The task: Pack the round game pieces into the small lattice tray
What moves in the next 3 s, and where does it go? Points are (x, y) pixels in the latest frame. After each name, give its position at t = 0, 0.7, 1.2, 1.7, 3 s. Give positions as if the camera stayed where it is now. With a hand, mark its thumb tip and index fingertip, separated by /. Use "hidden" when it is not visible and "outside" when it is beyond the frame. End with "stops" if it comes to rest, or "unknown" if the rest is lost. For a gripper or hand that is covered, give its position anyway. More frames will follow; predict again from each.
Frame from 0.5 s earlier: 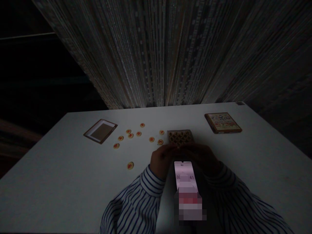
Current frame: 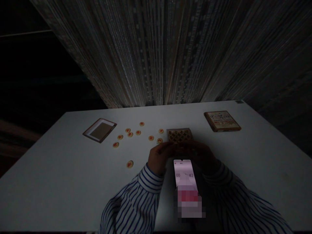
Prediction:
left hand: (174, 146)/(174, 143) (174, 147)/(174, 144) (173, 146)/(173, 144) (165, 142)/(167, 142) (165, 144)/(166, 143)
right hand: (180, 150)/(176, 145) (178, 149)/(175, 144) (176, 151)/(172, 145) (182, 144)/(176, 139) (177, 141)/(177, 143)

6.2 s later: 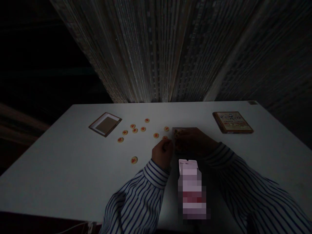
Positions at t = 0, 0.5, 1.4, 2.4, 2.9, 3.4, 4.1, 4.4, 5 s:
round wooden game piece: (167, 129) (167, 129) (167, 129) (168, 127) (173, 120) (180, 119) (184, 117) (186, 115) (186, 118)
left hand: (171, 143)/(172, 142) (170, 143)/(171, 142) (164, 115)/(166, 112) (167, 127)/(167, 126) (174, 122)/(174, 118) (181, 122)/(180, 117) (184, 121)/(184, 114) (185, 122)/(185, 115) (183, 116)/(186, 118)

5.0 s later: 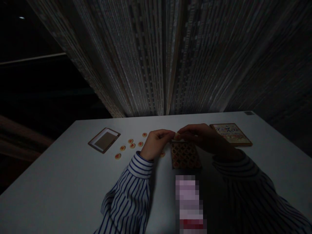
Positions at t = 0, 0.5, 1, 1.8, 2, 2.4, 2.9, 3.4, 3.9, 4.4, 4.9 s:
round wooden game piece: (177, 136) (176, 134) (176, 134) (183, 147) (181, 152) (180, 156) (177, 153) (175, 151) (173, 150) hidden hidden
left hand: (175, 134)/(177, 136) (174, 132)/(176, 134) (175, 132)/(176, 132) (181, 146)/(181, 143) (180, 150)/(179, 147) (179, 155)/(181, 151) (177, 154)/(179, 153) (176, 155)/(177, 153) (170, 151)/(172, 149) (168, 155)/(170, 152) (169, 156)/(170, 153)
right hand: (180, 136)/(177, 137) (179, 137)/(176, 135) (180, 135)/(176, 133) (185, 146)/(181, 143) (185, 149)/(180, 147) (185, 156)/(179, 152) (182, 160)/(176, 154) (180, 160)/(175, 154) (182, 157)/(178, 152) (188, 156)/(183, 149) (187, 155)/(186, 154)

